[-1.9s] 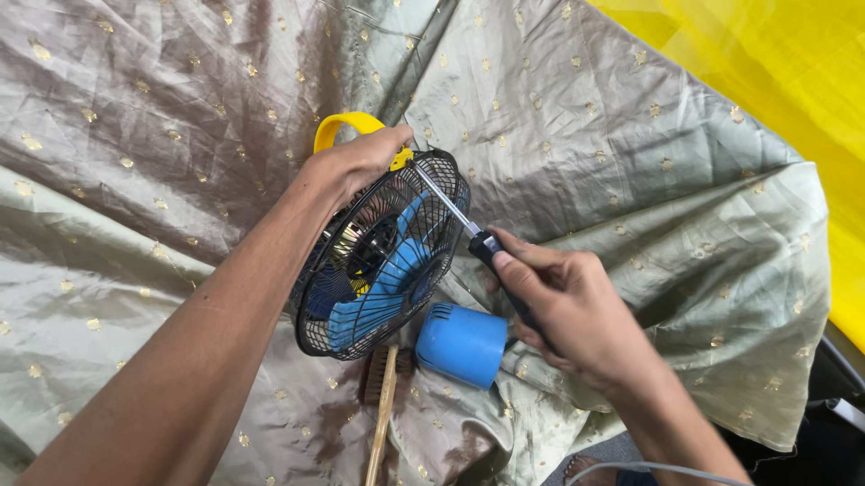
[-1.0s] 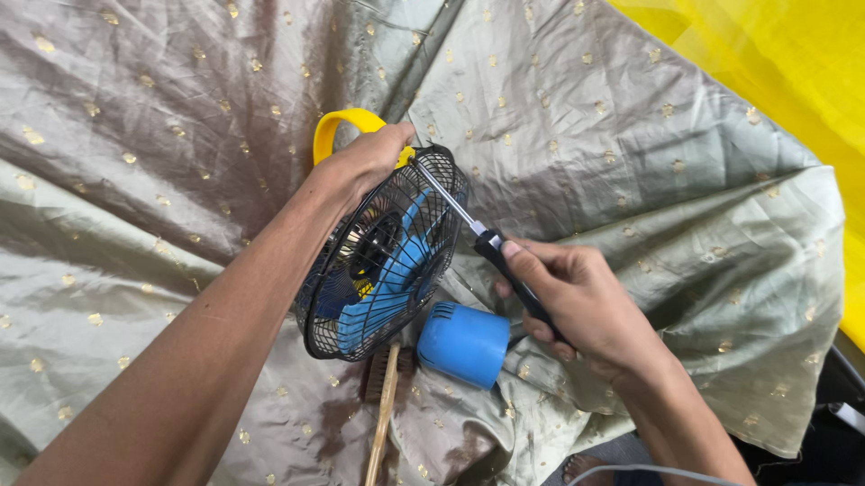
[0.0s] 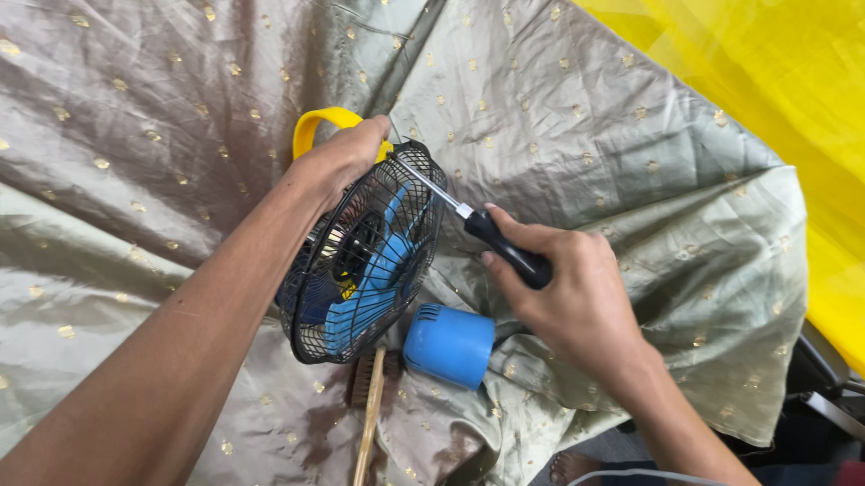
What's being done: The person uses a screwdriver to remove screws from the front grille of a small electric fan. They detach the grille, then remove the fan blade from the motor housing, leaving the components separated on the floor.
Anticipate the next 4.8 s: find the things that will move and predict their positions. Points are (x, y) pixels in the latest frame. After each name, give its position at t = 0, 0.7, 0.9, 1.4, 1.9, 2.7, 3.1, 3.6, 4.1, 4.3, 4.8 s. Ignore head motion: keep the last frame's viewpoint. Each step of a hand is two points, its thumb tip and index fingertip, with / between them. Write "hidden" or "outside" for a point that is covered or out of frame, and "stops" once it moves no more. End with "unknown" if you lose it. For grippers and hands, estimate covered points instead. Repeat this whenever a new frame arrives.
black-handled screwdriver: (478, 224) (489, 226) (480, 228) (481, 237) (491, 241) (470, 243) (478, 255) (468, 256) (470, 246) (471, 251) (480, 246)
left hand: (387, 127)/(392, 159) (388, 136)/(391, 163) (388, 135)/(393, 163) (388, 137)/(385, 164) (390, 134)/(387, 161) (378, 135)/(381, 166) (378, 134)/(374, 164) (377, 128)/(369, 156) (387, 117)/(357, 149) (366, 115)/(337, 141) (367, 163)/(348, 155)
right hand: (501, 268)/(506, 223) (507, 263)/(503, 228) (499, 269)/(504, 216) (497, 272)/(488, 243) (539, 262)/(482, 254) (497, 287)/(501, 241) (498, 271)/(462, 282) (508, 287)/(472, 268) (492, 283)/(495, 256) (511, 268)/(483, 275) (507, 277)/(482, 251)

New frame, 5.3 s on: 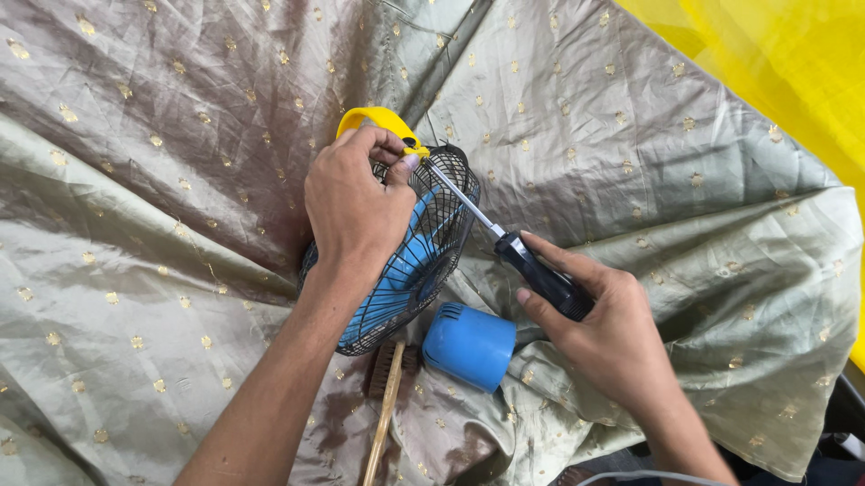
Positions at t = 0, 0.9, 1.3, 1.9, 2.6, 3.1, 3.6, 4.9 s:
black-handled screwdriver: (512, 248) (518, 237) (519, 252) (521, 253) (517, 245) (530, 221) (514, 251) (467, 115)
small fan with blue blades and black grille: (392, 251) (389, 254) (390, 254) (394, 258) (392, 252) (387, 249) (387, 250) (368, 253)
left hand: (410, 160)/(396, 151) (406, 166)/(400, 154) (395, 117)/(400, 153) (427, 147)/(423, 178) (426, 147)/(390, 97) (416, 161)/(424, 138) (410, 162)/(394, 123) (404, 166)/(374, 167)
right hand: (545, 274)/(544, 231) (541, 292)/(539, 228) (573, 266)/(514, 263) (566, 285)/(513, 263) (564, 288)/(510, 250) (557, 284)/(560, 213) (555, 272)/(516, 256) (417, 161)/(443, 139)

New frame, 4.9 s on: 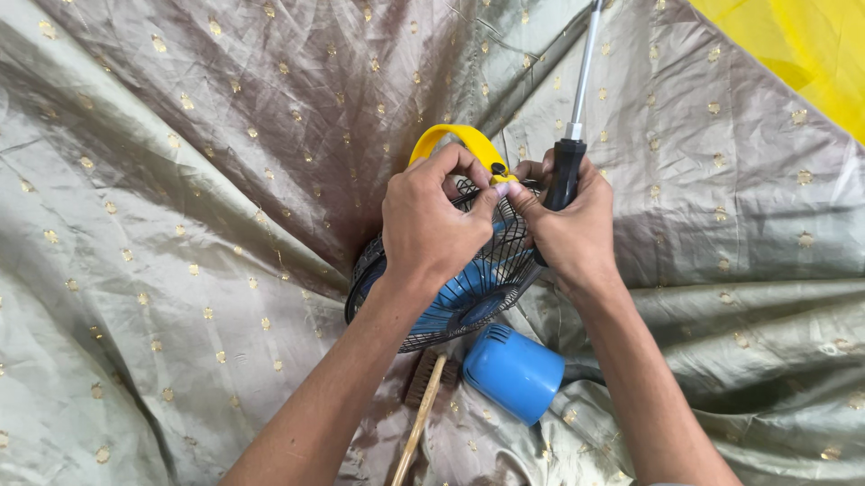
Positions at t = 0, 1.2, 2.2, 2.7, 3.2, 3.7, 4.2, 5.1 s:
black-handled screwdriver: (570, 151) (581, 309) (578, 303) (584, 285) (578, 291) (600, 277) (580, 287) (564, 288)
small fan with blue blades and black grille: (449, 267) (466, 267) (467, 267) (454, 263) stops
left hand: (501, 190)/(473, 186) (515, 196)/(525, 165) (503, 196)/(526, 174) (498, 194)/(519, 165) (496, 194)/(508, 170) (489, 193)/(510, 164) (494, 187)/(512, 164) (500, 178)/(496, 144)
right hand: (510, 187)/(541, 171) (598, 323)/(567, 291) (606, 308)/(550, 289) (571, 317)/(575, 260) (646, 318)/(567, 293) (643, 347)/(600, 305) (604, 331)/(589, 290) (556, 343)/(569, 288)

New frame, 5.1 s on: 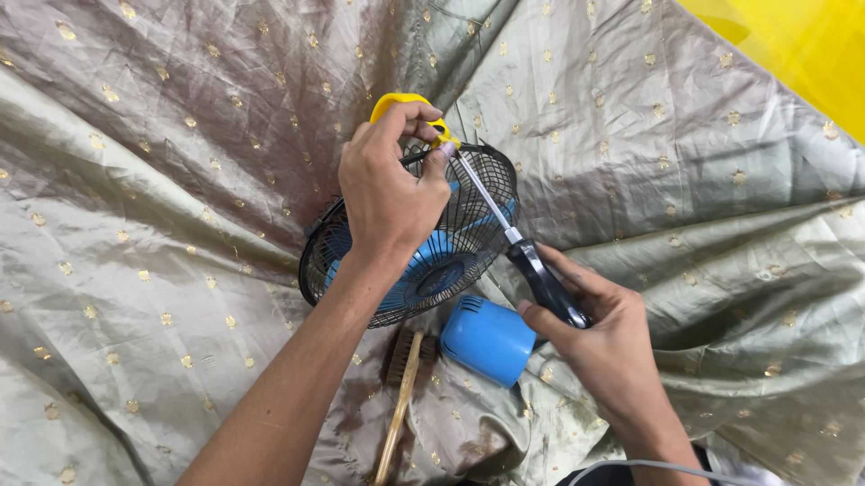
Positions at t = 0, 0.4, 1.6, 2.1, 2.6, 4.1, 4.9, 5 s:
black-handled screwdriver: (524, 255) (526, 265) (503, 100) (486, 99) (496, 95) outside outside outside
small fan with blue blades and black grille: (409, 239) (410, 243) (408, 245) (399, 245) (405, 238) (330, 296) stops
small yellow plastic clip: (450, 143) (454, 154) (451, 161) (440, 162) (439, 150) outside outside outside
left hand: (447, 154)/(436, 119) (452, 152)/(443, 119) (442, 160)/(415, 148) (432, 158)/(412, 158) (419, 139)/(401, 146) outside outside outside
right hand: (522, 309)/(530, 255) (562, 275)/(516, 296) (442, 165)/(483, 143) (435, 169)/(468, 143) (441, 160)/(471, 138) outside outside outside

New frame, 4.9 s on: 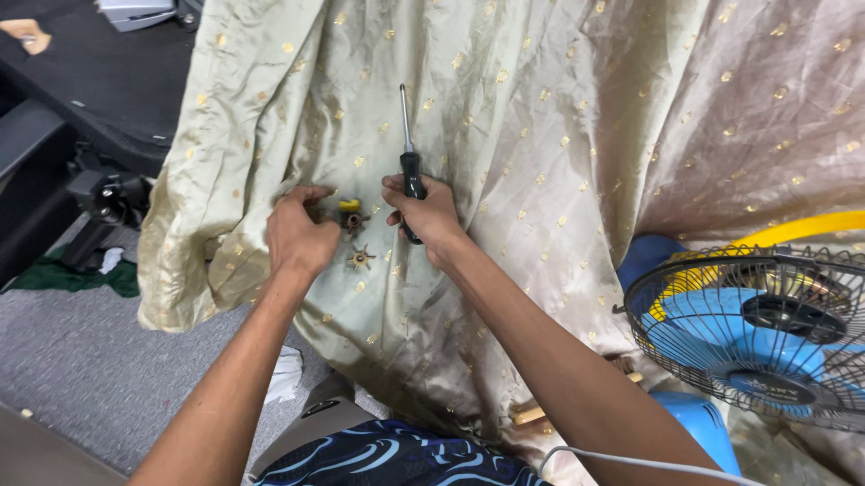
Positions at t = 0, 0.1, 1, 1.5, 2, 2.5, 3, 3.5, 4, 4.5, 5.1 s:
black-handled screwdriver: (409, 165) (425, 158) outside outside outside outside outside outside outside outside outside
small fan with blue blades and black grille: (770, 331) (770, 331) outside outside outside outside outside outside (767, 188) (757, 203) (729, 193)
left hand: (321, 226)/(321, 191) (323, 214)/(330, 192) outside outside outside outside outside outside (789, 76)/(693, 100) (683, 157)/(671, 203) (779, 323)/(727, 326)
right hand: (383, 190)/(385, 185) (398, 182)/(402, 177) outside outside outside outside outside outside outside outside outside

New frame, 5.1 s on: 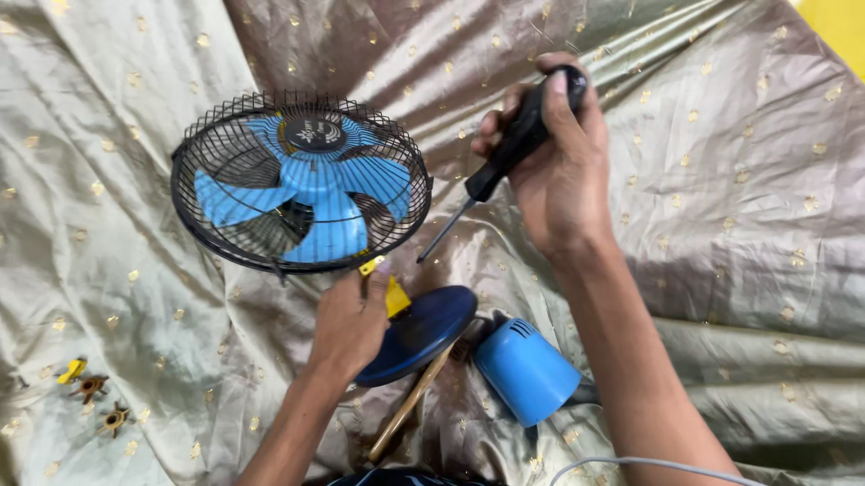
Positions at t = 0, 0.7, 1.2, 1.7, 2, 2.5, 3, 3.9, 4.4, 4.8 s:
black-handled screwdriver: (487, 181) (459, 180) (488, 205) (427, 212) (425, 209) (403, 198) (362, 200) (306, 199) (319, 207) (320, 198)
small fan with blue blades and black grille: (305, 193) (374, 198) (387, 208) (338, 196) (330, 193) (320, 192) (311, 193) (297, 194) stops
left hand: (387, 262)/(382, 281) (402, 280)/(377, 308) (389, 292)/(380, 308) (347, 287)/(352, 300) (339, 286)/(344, 302) (330, 285)/(334, 302) (323, 286)/(328, 301) (300, 284)/(325, 292) stops
right hand: (560, 83)/(542, 73) (553, 45)/(519, 81) (612, 92)/(570, 122) (538, 97)/(502, 129) (535, 93)/(500, 126) (503, 68)/(468, 108) (441, 35)/(411, 109) (342, 14)/(314, 76) outside/(379, 91) outside/(342, 59)

